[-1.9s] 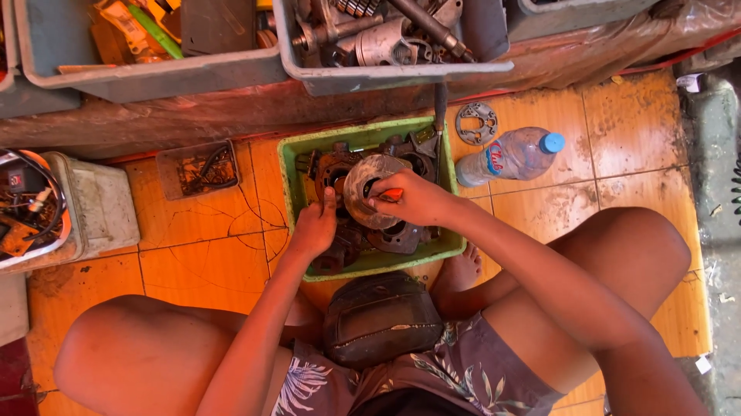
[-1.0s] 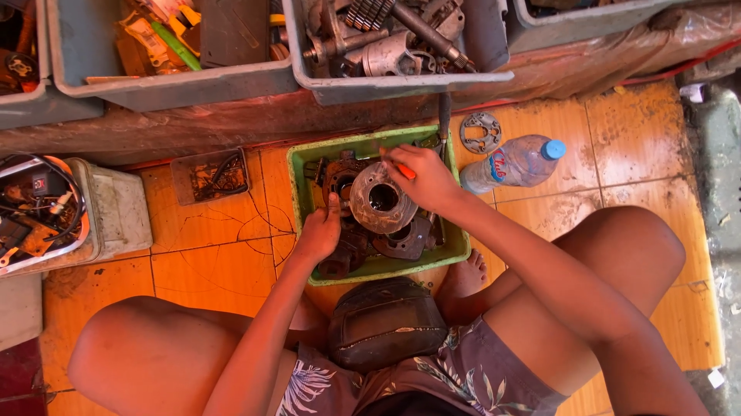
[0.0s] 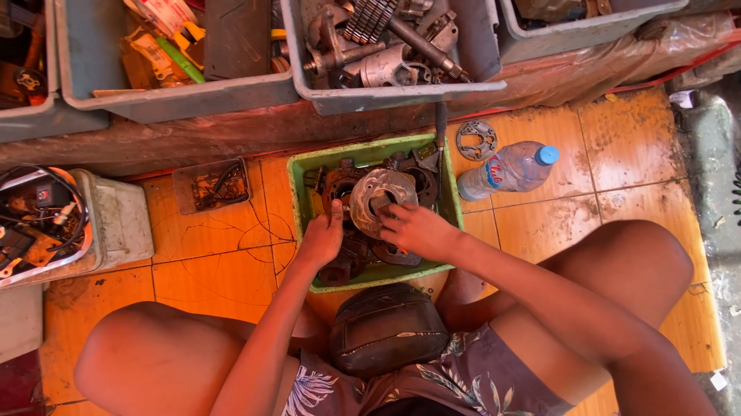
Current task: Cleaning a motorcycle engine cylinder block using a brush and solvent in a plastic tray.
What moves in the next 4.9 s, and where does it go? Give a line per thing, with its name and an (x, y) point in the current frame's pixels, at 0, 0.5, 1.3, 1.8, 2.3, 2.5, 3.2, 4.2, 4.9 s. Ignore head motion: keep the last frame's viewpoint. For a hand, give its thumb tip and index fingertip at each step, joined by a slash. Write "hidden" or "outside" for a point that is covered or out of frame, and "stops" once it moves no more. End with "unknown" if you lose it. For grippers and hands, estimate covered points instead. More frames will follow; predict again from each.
small brush with orange handle: (388, 215) (391, 225) (392, 211) (391, 226) (388, 189) (383, 195) (378, 175) (378, 205) (380, 199)
left hand: (333, 202)/(344, 235) (337, 203)/(341, 217) (337, 201)/(340, 217) (340, 200)/(341, 211) (336, 198)/(339, 208) (337, 199)/(339, 208) (335, 201)/(333, 212) (356, 220)/(340, 215) (353, 209)/(342, 213)
right hand: (400, 235)/(384, 231) (408, 231)/(382, 220) (396, 215)/(389, 205) (387, 225)/(384, 215) (385, 205)/(388, 197) (380, 206)/(379, 198) (371, 181)/(380, 183) (372, 210)/(378, 204) (376, 207)/(385, 204)

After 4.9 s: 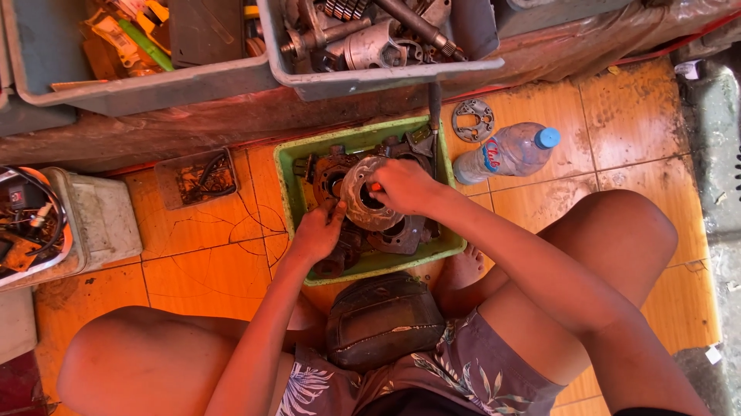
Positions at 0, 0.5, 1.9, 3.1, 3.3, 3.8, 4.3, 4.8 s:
small brush with orange handle: (374, 186) (378, 188) (378, 205) (382, 187) (382, 191) (390, 222) (401, 180) (387, 227)
left hand: (345, 198)/(335, 202) (348, 205)/(335, 203) (351, 200)/(335, 204) (349, 201)/(335, 205) (348, 205)/(334, 205) (348, 205)/(334, 208) (339, 226)/(321, 225) (339, 214)/(329, 208)
right hand: (370, 195)/(380, 191) (371, 202)/(375, 201) (379, 213)/(388, 211) (369, 198)/(374, 194) (383, 198)/(379, 181) (390, 225)/(390, 227) (399, 186)/(397, 182) (383, 239)/(383, 237)

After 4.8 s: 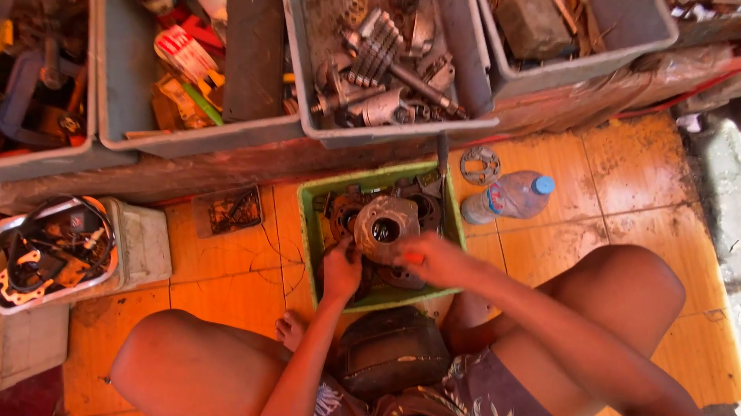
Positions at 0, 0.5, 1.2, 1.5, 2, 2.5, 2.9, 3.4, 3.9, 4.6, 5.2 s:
small brush with orange handle: (403, 257) (407, 243) (402, 264) (408, 256) (416, 230) (389, 240) (392, 220) (387, 224) (391, 205) (418, 193) (430, 209)
left hand: (360, 245)/(351, 240) (366, 249)/(353, 241) stops
right hand: (400, 267)/(399, 265) (399, 248)/(400, 250) (402, 269)/(397, 272) (407, 261)/(409, 267) (415, 226)/(414, 227) (379, 242)/(375, 244) (390, 221)/(382, 217) (381, 228)/(375, 223) (382, 209)/(380, 205) (414, 195)/(411, 185) (417, 216)/(417, 215)

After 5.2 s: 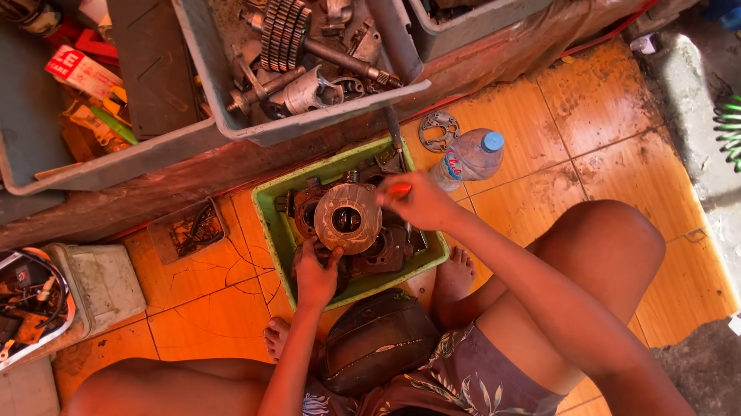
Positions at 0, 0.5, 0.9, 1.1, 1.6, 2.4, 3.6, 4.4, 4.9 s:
small brush with orange handle: (391, 191) (384, 195) (383, 188) (373, 200) (355, 218) (357, 225) (361, 190) (364, 230) (359, 230)
right hand: (378, 200)/(379, 199) (371, 194)/(371, 195) (371, 197)/(374, 194) (364, 204)/(363, 204) (347, 224)/(345, 221) (350, 229)/(343, 223) (360, 195)/(351, 186) (359, 236)/(352, 230) (351, 239)/(350, 235)

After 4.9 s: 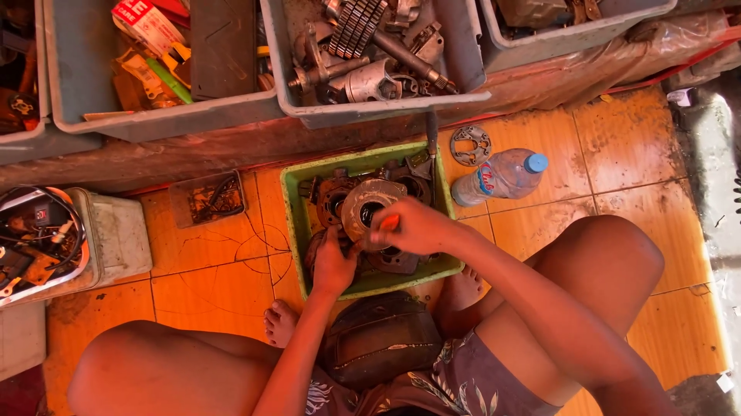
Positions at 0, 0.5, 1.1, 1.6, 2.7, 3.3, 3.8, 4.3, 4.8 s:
small brush with orange handle: (383, 228) (386, 217) (372, 196) (366, 180) (411, 171) (409, 184) (415, 193) (418, 251) (438, 222)
left hand: (360, 244)/(341, 229) (360, 240)/(339, 227) (350, 233)/(340, 230) stops
right hand: (375, 235)/(372, 231) (382, 218)/(371, 210) (364, 201)/(361, 199) (366, 186)/(359, 182) (400, 170)/(401, 170) (404, 187)/(403, 190) (409, 193)/(406, 192) (412, 261)/(406, 257) (451, 226)/(436, 220)

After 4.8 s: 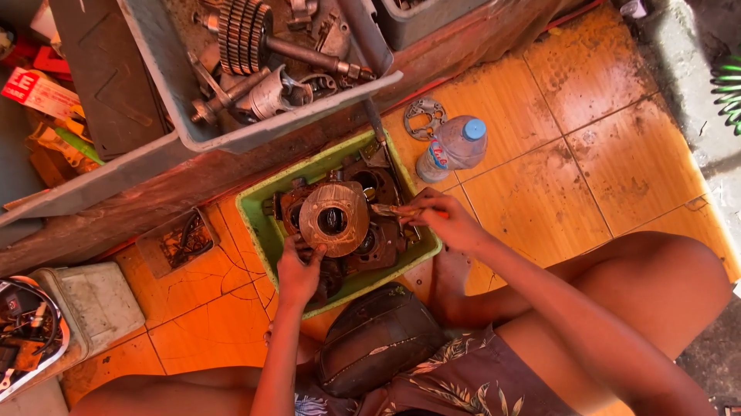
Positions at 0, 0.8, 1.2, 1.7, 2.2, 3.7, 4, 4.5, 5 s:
small brush with orange handle: (405, 211) (401, 202) (392, 239) (391, 247) (397, 221) (405, 220) (361, 272) (397, 236) (392, 235)
right hand: (418, 213)/(403, 210) (422, 218)/(411, 201) (407, 255)/(397, 233) (402, 249)/(399, 249) (411, 229)/(406, 229) (411, 226)/(413, 222) (373, 279)/(373, 273) (404, 247)/(410, 243) (402, 251)/(409, 246)

